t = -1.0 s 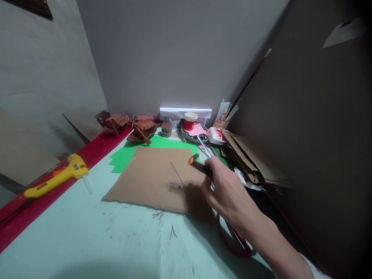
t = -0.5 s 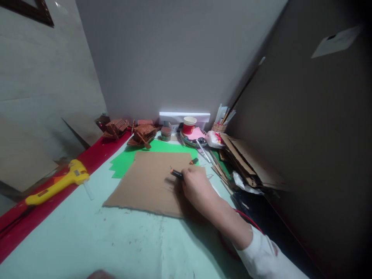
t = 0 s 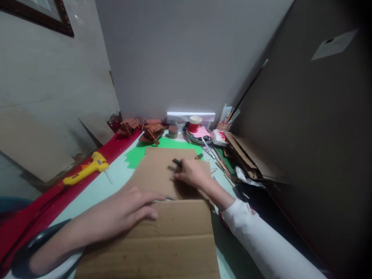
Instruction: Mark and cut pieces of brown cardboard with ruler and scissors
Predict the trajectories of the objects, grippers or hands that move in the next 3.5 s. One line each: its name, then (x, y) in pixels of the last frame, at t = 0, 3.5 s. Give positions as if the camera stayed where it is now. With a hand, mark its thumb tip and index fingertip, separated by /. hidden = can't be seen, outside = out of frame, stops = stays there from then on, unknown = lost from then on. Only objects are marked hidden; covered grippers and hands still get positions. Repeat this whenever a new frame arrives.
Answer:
creased brown cardboard piece: (157, 242) (181, 197)
left hand: (157, 209)/(166, 200) (164, 174)/(160, 171)

